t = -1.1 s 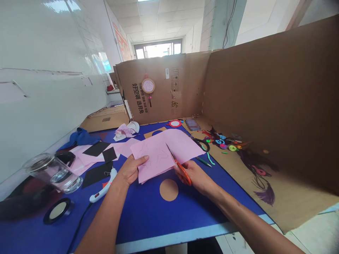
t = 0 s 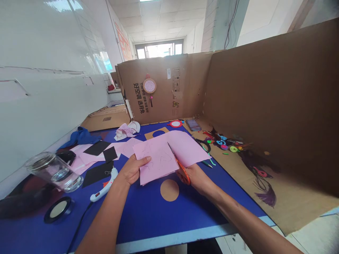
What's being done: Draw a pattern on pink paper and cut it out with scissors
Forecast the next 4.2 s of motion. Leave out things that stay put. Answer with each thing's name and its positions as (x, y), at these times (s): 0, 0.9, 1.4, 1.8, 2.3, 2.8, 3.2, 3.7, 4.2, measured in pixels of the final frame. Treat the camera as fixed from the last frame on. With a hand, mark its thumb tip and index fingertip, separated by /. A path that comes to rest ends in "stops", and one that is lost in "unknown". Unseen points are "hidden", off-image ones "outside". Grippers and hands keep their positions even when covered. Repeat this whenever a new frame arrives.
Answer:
plain pink paper piece: (190, 148) (193, 148) (192, 146) (192, 144) (181, 149) stops
orange-handled scissors: (181, 167) (181, 166) (180, 164) (180, 163) (179, 160) (180, 159) (179, 159) (178, 157) (177, 150)
right hand: (171, 162)/(178, 172) (172, 162)/(177, 170) (174, 159)/(178, 169) (174, 160)/(175, 166) (172, 160)/(168, 162) (173, 158)/(173, 164) (171, 159)/(172, 164) (172, 156)/(171, 163) (171, 149)/(171, 151)

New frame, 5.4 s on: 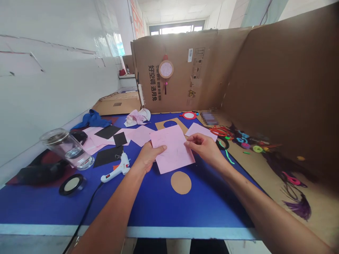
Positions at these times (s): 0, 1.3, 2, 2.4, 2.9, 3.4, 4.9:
left hand: (170, 147)/(166, 140) (166, 144)/(164, 139) (165, 142)/(162, 137) (159, 135)/(163, 139) (160, 138)/(160, 139) (164, 139)/(161, 139) (170, 144)/(167, 140)
right hand: (184, 142)/(187, 142) (185, 151)/(188, 149) (187, 149)/(189, 151) (191, 146)/(194, 147) (191, 146)/(195, 147) (188, 144)/(193, 145) (191, 142)/(193, 140)

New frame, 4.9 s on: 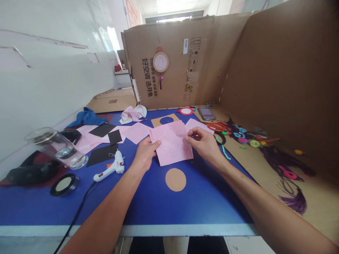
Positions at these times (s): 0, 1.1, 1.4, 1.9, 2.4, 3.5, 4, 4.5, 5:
pink paper sheet with drawn pattern: (172, 143) (175, 143) (175, 144) (177, 142) (179, 137) (180, 137) (180, 137) (179, 138) (177, 142)
stack of pink paper squares: (171, 143) (173, 145) (174, 145) (176, 144) (177, 142) (179, 141) (178, 141) (177, 141) (175, 145)
left hand: (164, 141)/(161, 137) (160, 135)/(160, 141) (160, 135)/(161, 141) (162, 137)/(161, 142) (166, 141)/(166, 143) (164, 142)/(162, 148) (163, 142)/(161, 145) (162, 141)/(162, 143) (163, 138)/(164, 138)

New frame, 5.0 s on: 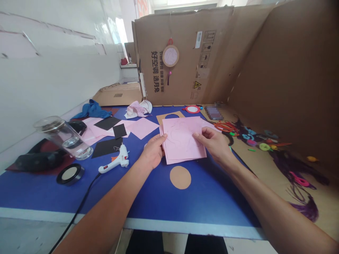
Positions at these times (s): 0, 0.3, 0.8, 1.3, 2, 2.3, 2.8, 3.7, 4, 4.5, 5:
pink paper sheet with drawn pattern: (183, 140) (182, 140) (198, 125) (206, 120) (204, 120) (204, 120) (204, 121) (202, 122) stops
stack of pink paper squares: (181, 143) (181, 143) (177, 145) (180, 145) (182, 148) (185, 149) (186, 149) (183, 148) stops
left hand: (169, 134)/(170, 135) (169, 134)/(170, 134) (167, 135)/(168, 134) (171, 144)/(172, 136) (173, 146)/(172, 139) (175, 152)/(176, 140) (174, 149)/(175, 142) (172, 145)/(175, 141) stops
right hand: (192, 134)/(197, 137) (192, 134)/(195, 136) (206, 125)/(207, 124) (211, 122)/(212, 123) (210, 123)/(212, 124) (210, 123)/(211, 125) (209, 124)/(211, 124) stops

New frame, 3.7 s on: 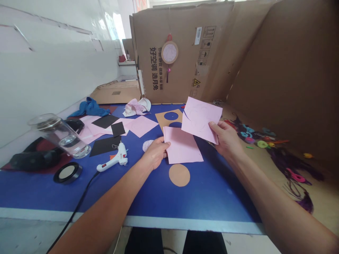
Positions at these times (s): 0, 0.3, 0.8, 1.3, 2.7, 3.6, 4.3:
pink paper sheet with drawn pattern: (201, 119) (201, 120) (200, 120) (199, 120) (198, 121) (183, 136) (181, 138)
left hand: (171, 143)/(174, 139) (170, 143)/(173, 139) (171, 143)/(174, 139) (171, 143)/(173, 139) (170, 142)/(173, 139) (168, 136)/(171, 133) (173, 136)/(171, 134)
right hand: (207, 122)/(209, 122) (206, 122)/(209, 123) (206, 122)/(208, 123) (206, 122)/(208, 123) (204, 123)/(206, 124) (191, 134)/(198, 138) (190, 134)/(195, 139)

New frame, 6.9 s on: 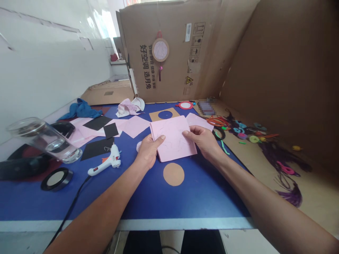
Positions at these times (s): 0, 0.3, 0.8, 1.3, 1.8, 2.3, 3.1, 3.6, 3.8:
pink paper sheet with drawn pattern: (173, 138) (173, 138) (173, 139) (173, 139) (174, 138) (163, 130) (60, 137) (28, 158) (36, 161)
stack of pink paper squares: (172, 140) (172, 140) (172, 140) (173, 141) (174, 140) (163, 131) (59, 140) (27, 160) (35, 163)
white hot glue gun: (108, 162) (108, 162) (108, 162) (108, 162) (108, 162) (108, 162) (108, 162) (114, 161) (130, 162)
left hand: (168, 135)/(164, 132) (167, 135)/(165, 132) (167, 135)/(164, 132) (167, 135)/(164, 132) (168, 135)/(165, 133) (158, 132)/(155, 127) (52, 143)/(43, 134) (14, 166)/(8, 158) (21, 170)/(23, 160)
right hand: (182, 132)/(184, 133) (182, 132)/(184, 133) (181, 132)/(184, 133) (181, 133)/(185, 136) (181, 132)/(185, 135) (185, 127)/(189, 136) (120, 182)/(114, 177) (102, 176)/(107, 184) (117, 178)/(122, 184)

